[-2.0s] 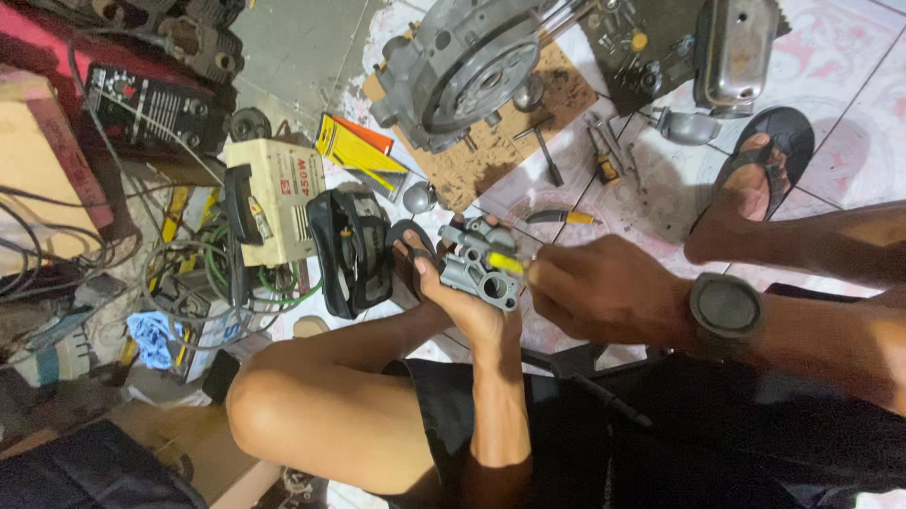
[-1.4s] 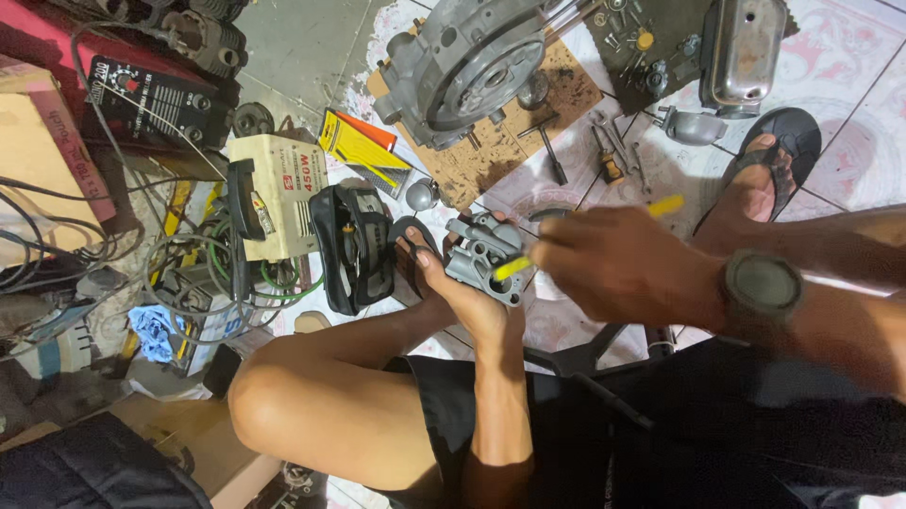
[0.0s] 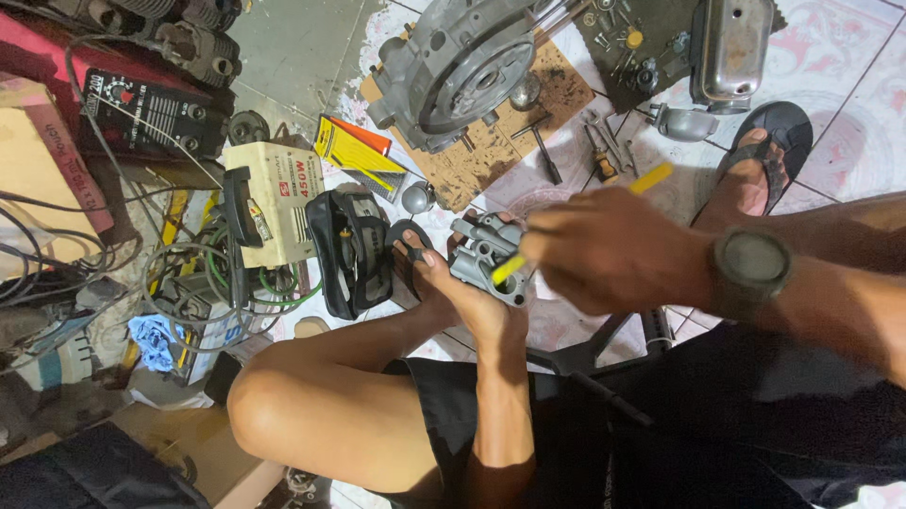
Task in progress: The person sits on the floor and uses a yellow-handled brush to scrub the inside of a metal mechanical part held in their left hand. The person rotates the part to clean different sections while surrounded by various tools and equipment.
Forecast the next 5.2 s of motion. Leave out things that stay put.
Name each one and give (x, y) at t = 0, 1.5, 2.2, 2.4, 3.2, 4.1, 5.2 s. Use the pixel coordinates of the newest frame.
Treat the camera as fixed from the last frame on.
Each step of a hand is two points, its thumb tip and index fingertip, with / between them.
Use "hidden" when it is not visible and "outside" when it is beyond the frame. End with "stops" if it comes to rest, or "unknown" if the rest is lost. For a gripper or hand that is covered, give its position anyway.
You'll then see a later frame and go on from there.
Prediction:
left hand: (443, 247)/(456, 214) (406, 258)/(456, 205) (444, 246)/(447, 223) (436, 237)/(430, 223) (439, 246)/(495, 206) (438, 240)/(502, 222) (434, 247)/(496, 213)
right hand: (535, 263)/(551, 271) (536, 267)/(545, 273) (533, 276)/(550, 284) (534, 281)/(549, 287) (536, 287)/(557, 289) (533, 274)/(553, 275) (545, 264)/(551, 262)

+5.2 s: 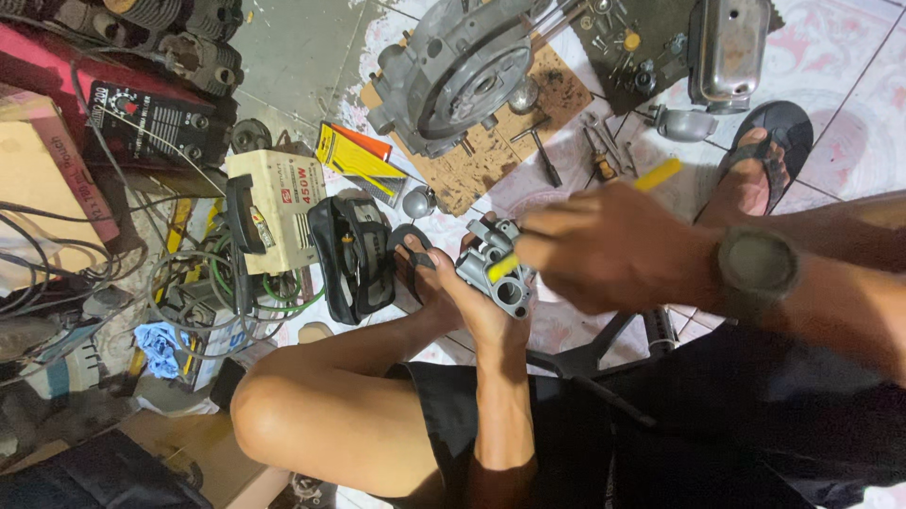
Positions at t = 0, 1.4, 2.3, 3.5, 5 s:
yellow-handled wire brush: (508, 264) (516, 248) (523, 266) (515, 310) (525, 276)
left hand: (431, 253)/(491, 218) (428, 249)/(488, 219) (432, 246)/(489, 223) (433, 215)/(499, 214) (424, 226)/(490, 220)
right hand: (540, 269)/(546, 267) (546, 250)/(555, 253) (549, 267)/(567, 276) (542, 301)/(556, 310) (555, 260)/(564, 268)

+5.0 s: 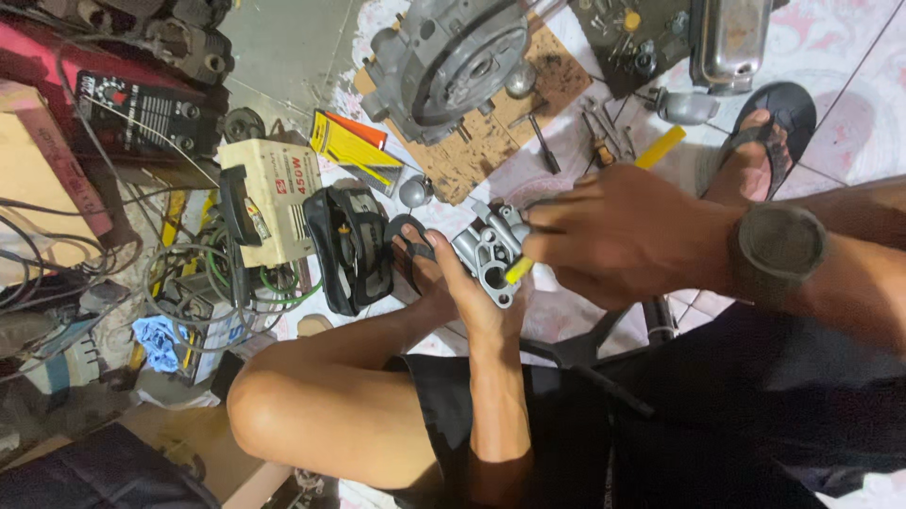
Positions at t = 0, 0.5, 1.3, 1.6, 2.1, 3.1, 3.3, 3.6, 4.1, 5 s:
yellow-handled wire brush: (522, 266) (523, 270) (516, 238) (513, 251) (522, 237) (530, 161) (523, 194) (519, 205) (510, 218) (513, 219)
small gray metal housing with bores: (493, 253) (494, 253) (497, 246) (493, 241) (491, 239) (473, 239) (478, 242) (483, 244) (489, 247) (501, 252)
left hand: (419, 216)/(486, 209) (437, 237)/(485, 211) (437, 233)/(481, 196) (437, 235)/(487, 201) (433, 238)/(464, 203) (415, 246)/(405, 230) (417, 237)/(406, 220) (422, 233)/(436, 200) (428, 238)/(470, 210) (439, 237)/(493, 199)
right hand: (553, 249)/(563, 257) (542, 255)/(549, 262) (535, 235)/(531, 224) (542, 245)/(550, 251) (538, 239)/(563, 243) (572, 156)/(568, 155) (559, 199)/(554, 185) (561, 200)/(563, 199) (538, 225)/(553, 224) (529, 209)/(548, 207)

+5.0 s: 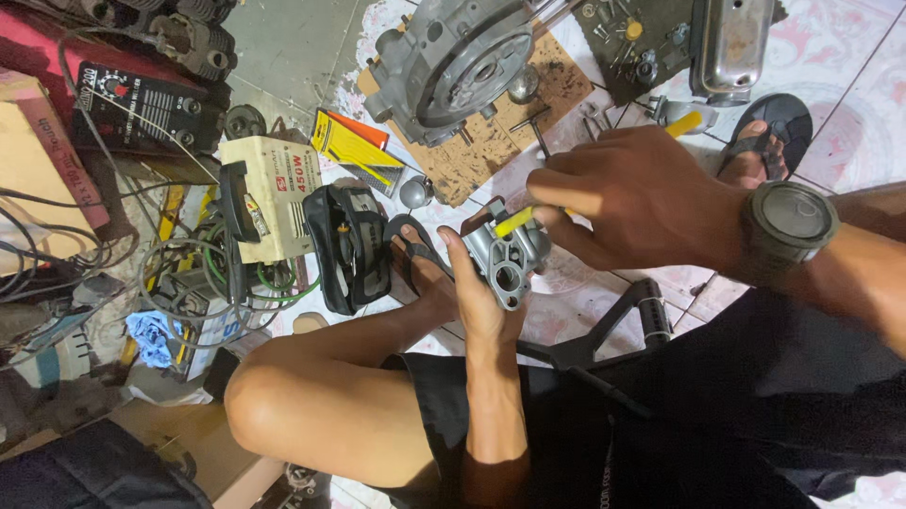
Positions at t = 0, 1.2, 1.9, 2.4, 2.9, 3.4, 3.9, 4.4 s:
yellow-handled wire brush: (520, 219) (511, 246) (516, 234) (511, 247) (511, 251) (518, 232) (516, 242) (513, 275)
right hand: (537, 210)/(555, 209) (527, 235)/(554, 242) (536, 227)/(546, 221) (524, 240)/(553, 237) (530, 236)/(547, 242) (541, 220)/(552, 224) (538, 230)/(550, 231) (532, 260)/(558, 260)

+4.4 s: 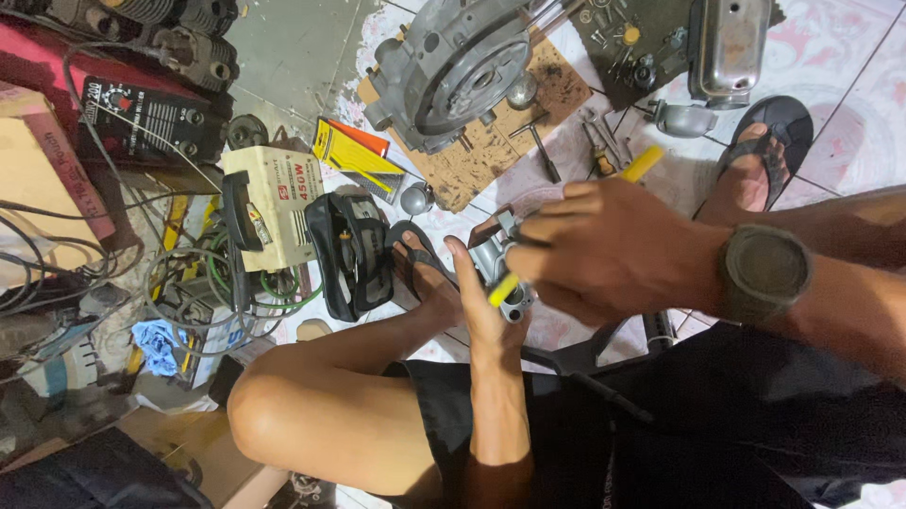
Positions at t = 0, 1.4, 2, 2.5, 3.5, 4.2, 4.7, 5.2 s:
yellow-handled wire brush: (507, 286) (516, 280) (520, 285) (522, 257) (519, 262) (520, 250) (524, 244) (517, 267)
left hand: (451, 246)/(496, 219) (470, 248)/(497, 219) (481, 240)/(510, 218) (481, 236)/(514, 224) (477, 235)/(512, 235) (481, 249)/(497, 233) (476, 250)/(488, 226) (468, 252)/(488, 223)
right hand: (525, 271)/(551, 271) (529, 271)/(539, 255) (541, 271)/(548, 267) (535, 248)/(556, 245) (540, 253)/(553, 251) (539, 242)/(550, 234) (544, 246)/(556, 220) (534, 258)/(543, 252)

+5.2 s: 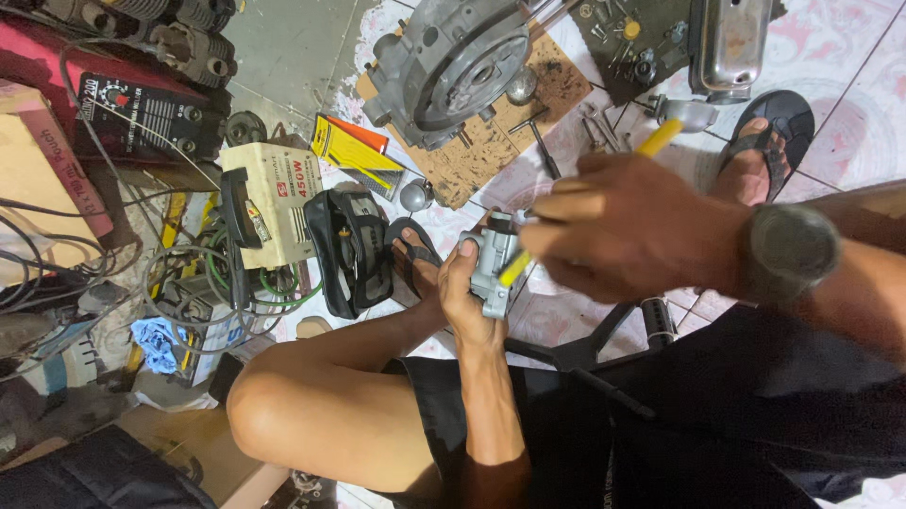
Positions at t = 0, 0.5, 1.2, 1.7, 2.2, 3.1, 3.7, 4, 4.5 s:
yellow-handled wire brush: (520, 263) (523, 280) (533, 265) (524, 296) (523, 297) (526, 262) (510, 247) (501, 253) (500, 257)
left hand: (470, 248)/(490, 218) (476, 248)/(490, 214) (475, 256)/(484, 215) (487, 248)/(490, 212) (467, 239)/(492, 212) (437, 250)/(494, 211) (420, 259)/(481, 211) (421, 267)/(475, 214) (425, 275)/(406, 230)
right hand: (536, 254)/(545, 247) (532, 261)/(544, 264) (543, 247)/(556, 241) (541, 274)/(550, 280) (537, 284)/(548, 275) (539, 247)/(556, 245) (530, 246)/(551, 251) (524, 261)/(543, 255) (525, 266)/(544, 260)

